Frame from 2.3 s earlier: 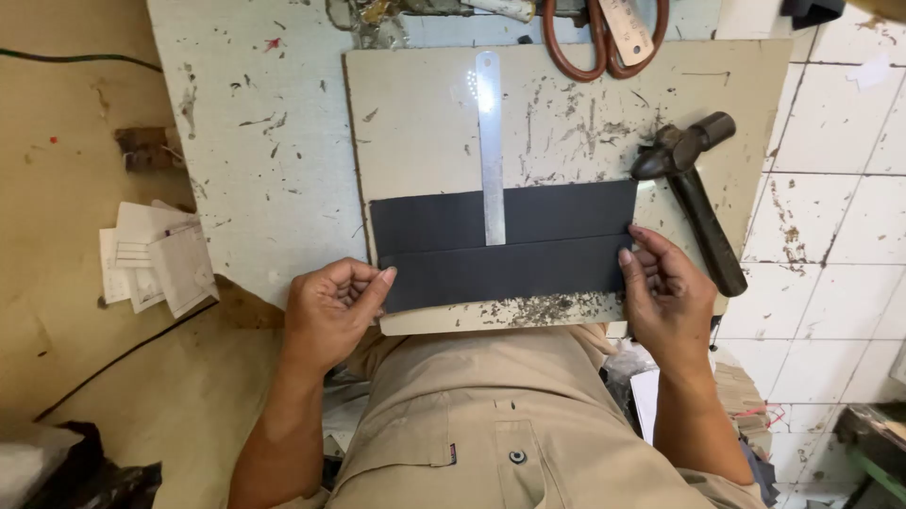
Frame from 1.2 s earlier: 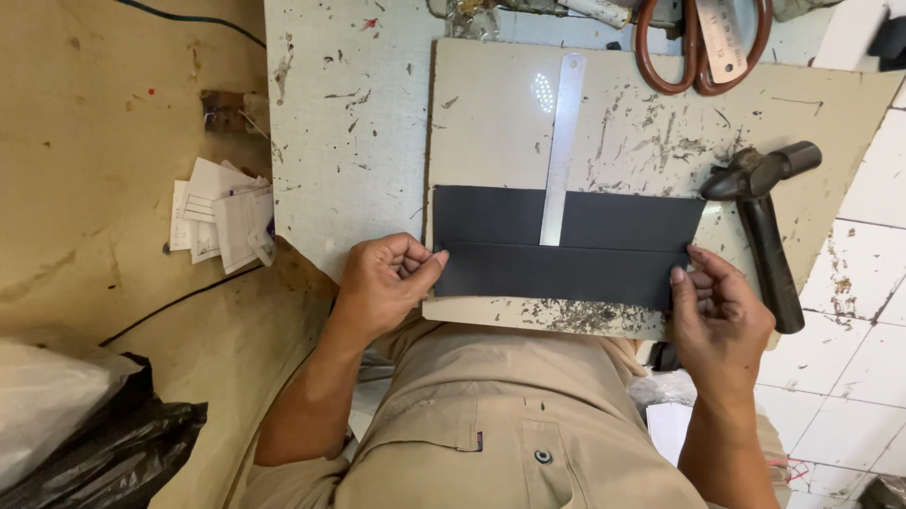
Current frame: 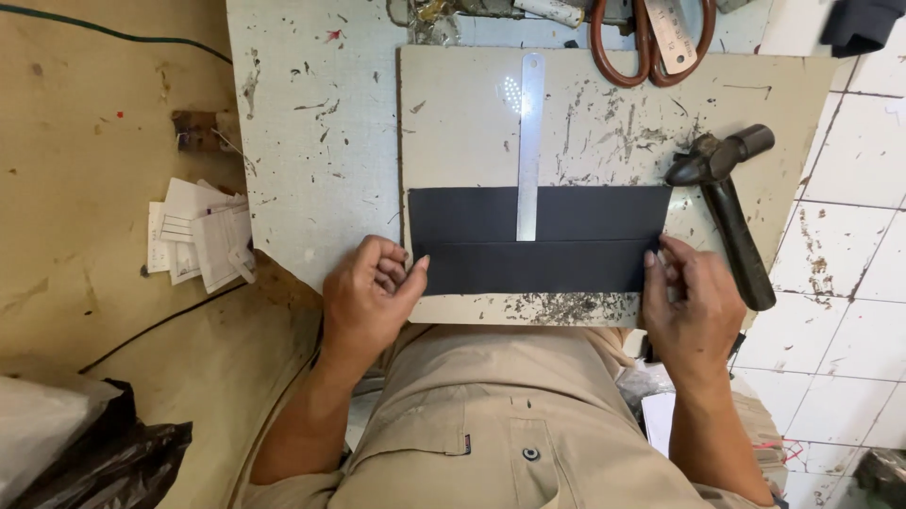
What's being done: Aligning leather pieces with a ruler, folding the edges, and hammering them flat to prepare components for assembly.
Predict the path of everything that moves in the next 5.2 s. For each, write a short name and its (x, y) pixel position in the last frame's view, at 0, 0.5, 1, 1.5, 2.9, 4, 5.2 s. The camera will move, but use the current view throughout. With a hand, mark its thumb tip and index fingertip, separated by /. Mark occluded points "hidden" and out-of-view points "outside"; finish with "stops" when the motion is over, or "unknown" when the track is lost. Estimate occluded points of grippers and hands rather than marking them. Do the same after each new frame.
ball-peen hammer: (726, 208) (726, 208) (726, 208) (725, 194) (505, 285) (590, 286) (701, 280)
left hand: (420, 264)/(400, 263) (505, 291)/(509, 251) (507, 294)/(512, 252) (527, 330)/(523, 296) (507, 325)/(496, 289) (534, 322)/(520, 282) (577, 323)/(572, 278)
right hand: (655, 250)/(664, 237) (523, 278)/(526, 246) (586, 277)/(611, 243) (707, 207)/(740, 182) (513, 297)/(496, 261) (600, 300)/(595, 263) (698, 299)/(712, 266)

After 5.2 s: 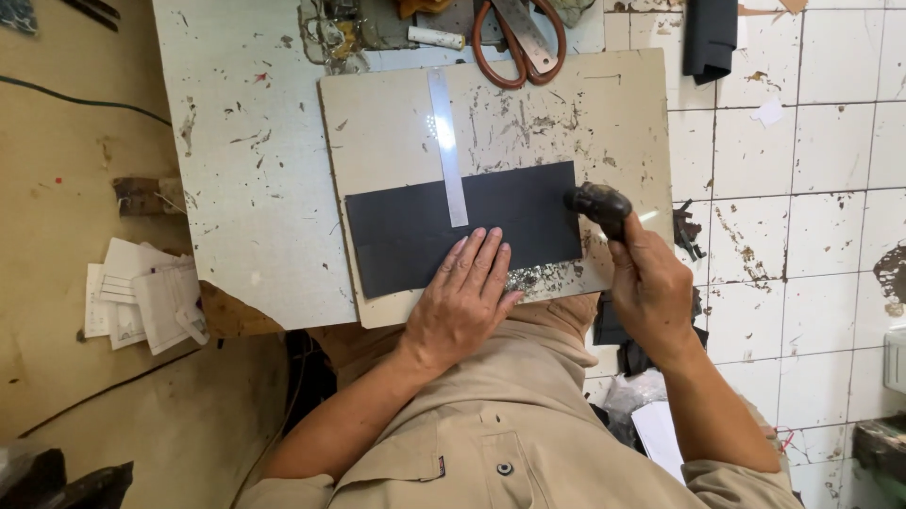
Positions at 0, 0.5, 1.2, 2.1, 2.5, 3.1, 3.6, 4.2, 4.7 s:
ball-peen hammer: (617, 230) (582, 235) (571, 243) (533, 242) (505, 246) (495, 245) (471, 245) (444, 244) (413, 248)
left hand: (524, 291)/(508, 248) (519, 290)/(507, 253) (516, 289)/(506, 257) (507, 289)/(503, 258) (500, 289)/(502, 265) (494, 289)/(491, 279) (498, 289)/(490, 284) (491, 289)/(489, 289) (497, 293)/(487, 298)
right hand: (620, 247)/(621, 214) (592, 243)/(589, 208) (576, 253)/(571, 216) (544, 254)/(533, 217) (517, 252)/(503, 216) (510, 257)/(491, 219) (489, 255)/(467, 224) (470, 251)/(439, 225) (432, 254)/(399, 231)

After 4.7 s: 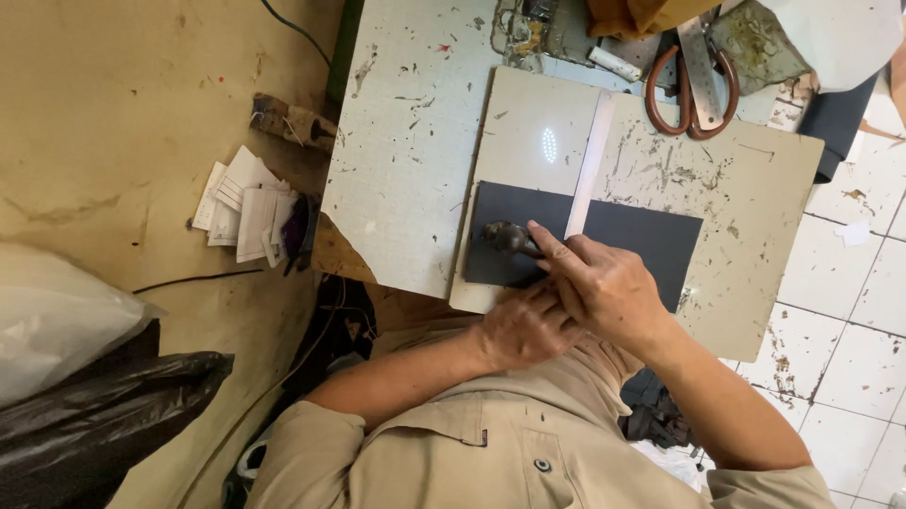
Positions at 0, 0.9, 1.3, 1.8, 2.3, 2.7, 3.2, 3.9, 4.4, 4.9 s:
ball-peen hammer: (535, 250) (732, 206) (728, 225) stops
small steel ruler: (590, 164) (590, 164) (590, 164) (590, 164) (590, 164) (590, 164) (599, 167) (599, 179) (601, 184) (589, 188)
wide black seamed leather panel: (580, 245) (582, 247) (615, 280) (883, 296) (791, 278) hidden hidden hidden hidden hidden
left hand: (591, 319)/(576, 320) (523, 252)/(512, 174) (518, 299)/(525, 293) (599, 272)/(604, 225) (611, 276)/(620, 236) (608, 269)/(614, 238) (491, 107)/(465, 72) outside outside outside
right hand: (554, 262)/(533, 231) (729, 215)/(745, 188) (635, 292)/(690, 221) (881, 337)/(901, 350) (832, 306)/(848, 305) (860, 270)/(882, 259) (605, 231)/(623, 201) (631, 219)/(643, 199) (631, 224)/(640, 204) (622, 231)/(629, 219)

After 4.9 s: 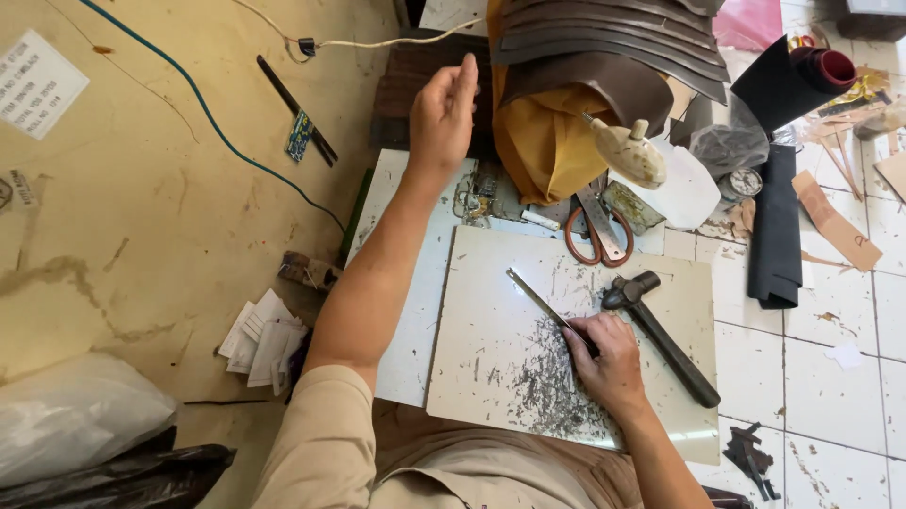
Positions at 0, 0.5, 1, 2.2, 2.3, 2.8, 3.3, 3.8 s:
small steel ruler: (542, 304) (542, 301) (561, 298) (577, 320) (558, 319) (532, 319) (531, 304) (532, 293)
black leather strip with glued edge: hidden (563, 46) (729, 201) (511, 357) (508, 357) (520, 355) stops
left hand: (471, 64)/(479, 99) (498, 48)/(497, 65) (545, 176)/(566, 169) (433, 365)/(420, 359) (441, 370)/(424, 360) (534, 394)/(523, 341) (533, 367)/(522, 330) (531, 361)/(523, 328)
right hand: (565, 332)/(569, 323) (565, 331)/(568, 320) (591, 323)/(590, 319) (587, 353)/(588, 339) (565, 355)/(567, 339) (549, 336)/(548, 316) (533, 319)/(525, 295) (536, 307)/(528, 285)

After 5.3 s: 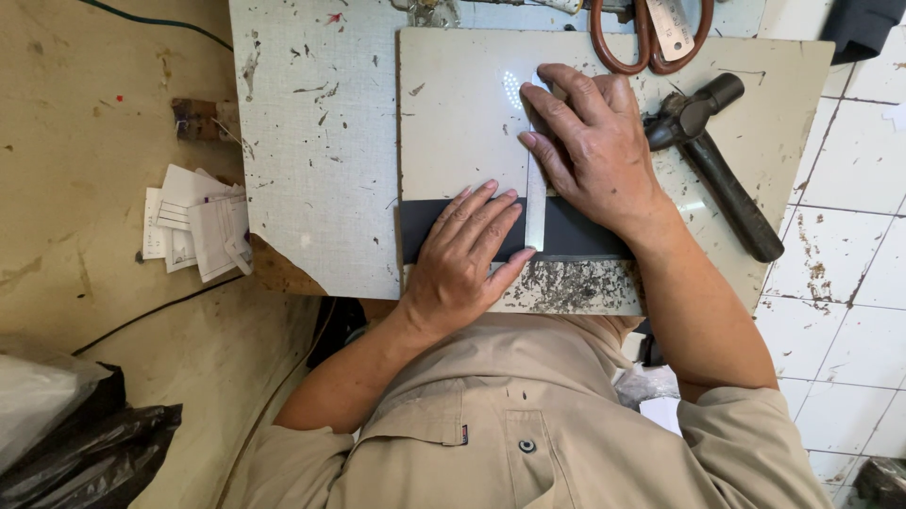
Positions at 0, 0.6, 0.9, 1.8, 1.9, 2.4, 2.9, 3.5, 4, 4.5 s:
black leather strip: hidden hidden hidden (403, 94) (510, 217) (595, 352) (535, 293) (534, 285) stops
left hand: (532, 247)/(520, 206) (530, 248)/(519, 205) (484, 194)/(473, 175) (465, 213)/(453, 198) (581, 332)/(578, 319) (461, 353)/(459, 348) (419, 291)/(410, 297) (421, 281)/(409, 300) stops
right hand: (522, 130)/(528, 87) (520, 130)/(527, 84) (551, 131)/(550, 113) (533, 269)/(594, 209) (565, 296)/(618, 246) (688, 362)/(689, 350) (650, 293)/(657, 301) (654, 278)/(681, 265) (654, 277)/(681, 274) (652, 278)/(678, 274)

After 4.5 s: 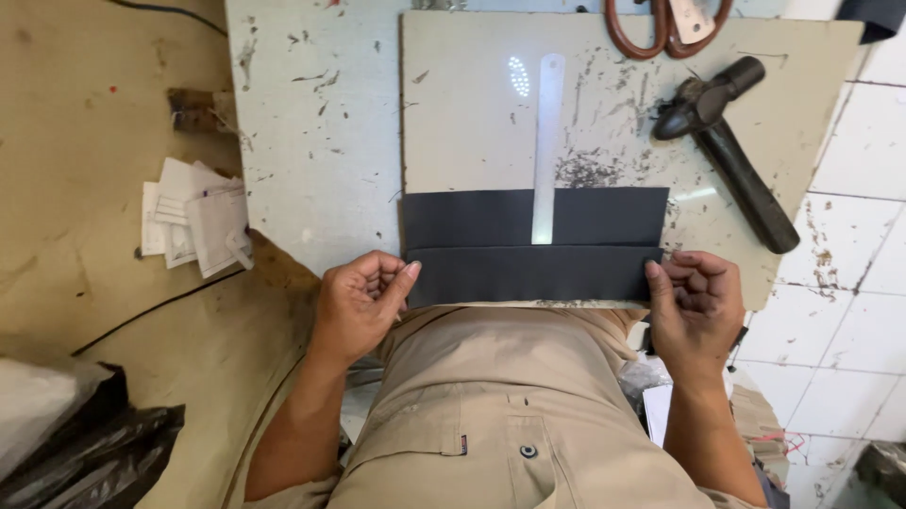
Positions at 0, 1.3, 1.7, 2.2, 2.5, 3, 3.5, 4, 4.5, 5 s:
right hand: (657, 266)/(683, 261) (656, 267)/(685, 267) (658, 267)/(686, 267) (655, 264)/(683, 262) (655, 264)/(682, 262) (657, 262)/(677, 248) (654, 263)/(676, 247) (655, 262)/(667, 246) stops

